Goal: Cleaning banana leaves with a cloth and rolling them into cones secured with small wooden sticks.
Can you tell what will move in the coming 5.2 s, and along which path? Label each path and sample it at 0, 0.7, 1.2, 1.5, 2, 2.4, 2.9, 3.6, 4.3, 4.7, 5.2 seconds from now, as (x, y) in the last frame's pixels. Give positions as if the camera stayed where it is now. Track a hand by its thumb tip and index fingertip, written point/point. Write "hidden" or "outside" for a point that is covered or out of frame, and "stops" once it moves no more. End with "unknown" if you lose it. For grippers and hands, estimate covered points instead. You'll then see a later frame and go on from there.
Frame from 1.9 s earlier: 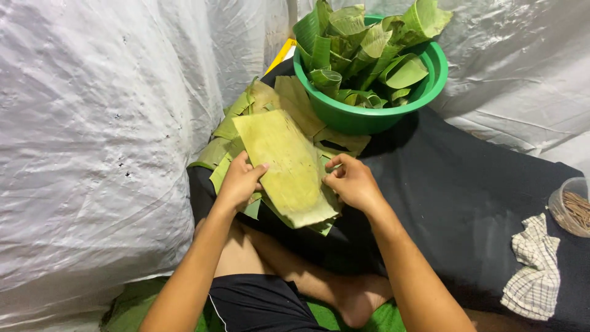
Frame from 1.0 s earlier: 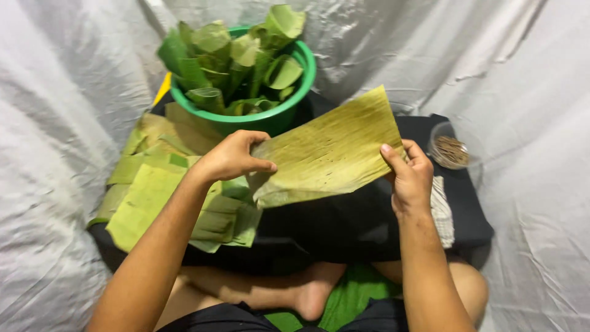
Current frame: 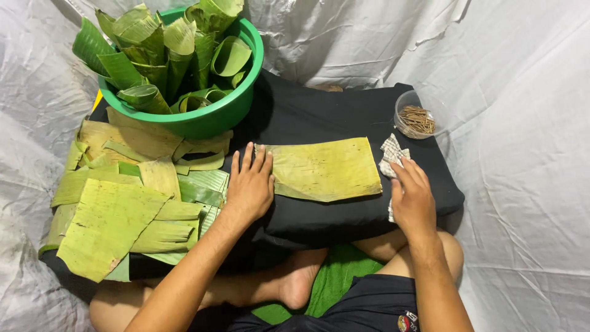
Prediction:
yellow-green banana leaf piece: (321, 170) (333, 170) stops
white checkered cloth: (395, 171) (425, 179) (419, 168) (303, 153) (292, 158) (345, 151) (374, 149) (283, 166) (338, 159) (377, 157) (378, 154)
left hand: (272, 177)/(270, 155) (328, 190)/(329, 165) (288, 187)/(286, 164) (283, 176)/(279, 159) (283, 178)/(279, 160) (282, 178)/(278, 158) (282, 179)/(277, 159) (275, 178)/(273, 170) (277, 176)/(274, 163) stops
right hand: (395, 182)/(393, 164) (430, 176)/(430, 161) (431, 165)/(431, 150) (317, 152)/(305, 133) (299, 169)/(287, 154) (351, 165)/(340, 149) (379, 161)/(370, 145) (291, 179)/(276, 161) (343, 175)/(333, 159) (380, 171)/(370, 154) (387, 152)/(381, 137)

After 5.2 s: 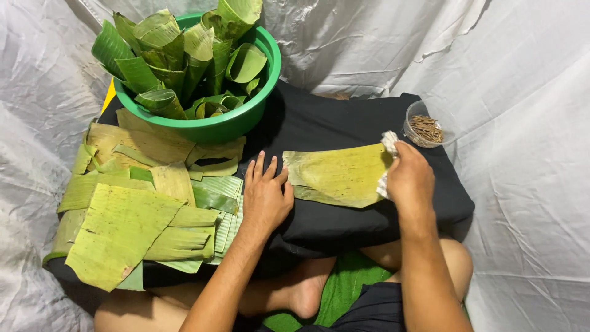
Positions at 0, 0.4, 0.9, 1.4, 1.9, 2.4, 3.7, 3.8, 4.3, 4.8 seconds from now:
white checkered cloth: (388, 161) (299, 172) (345, 172) (390, 169) (402, 161) (312, 179) (412, 178) (412, 177) (312, 192) (352, 193)
left hand: (289, 184)/(287, 169) (291, 189)/(287, 168) (291, 188)/(286, 168) (291, 188)/(286, 169) (294, 189)/(295, 167) (300, 211)/(300, 198) (301, 206)/(301, 191) (302, 209)/(301, 195) (299, 219)/(298, 203) (299, 217)/(299, 199)
right hand: (399, 160)/(393, 144) (306, 195)/(295, 178) (351, 192)/(340, 175) (394, 187)/(386, 170) (414, 166)/(405, 145) (318, 200)/(305, 182) (423, 188)/(414, 173) (422, 185)/(414, 166) (318, 217)/(303, 199) (358, 214)/(344, 198)

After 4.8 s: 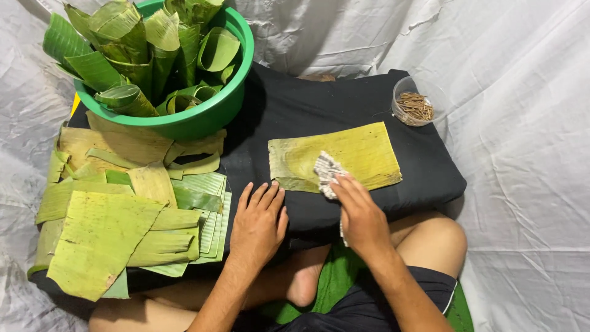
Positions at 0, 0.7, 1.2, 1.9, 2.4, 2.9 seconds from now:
yellow-green banana leaf piece: (335, 159) (335, 159) (336, 160) (338, 162) (333, 134) (324, 150)
white checkered cloth: (332, 182) (391, 171) (418, 167) (437, 176) stops
left hand: (285, 208)/(284, 190) (287, 209)/(285, 190) (283, 156)/(278, 142) (277, 144)/(279, 145) (274, 129)/(268, 120) (304, 194)/(295, 181)
right hand: (346, 201)/(330, 185) (403, 186)/(387, 170) (411, 154)/(404, 136) (385, 129)/(385, 125) (397, 152)/(397, 147) (353, 198)/(358, 185)

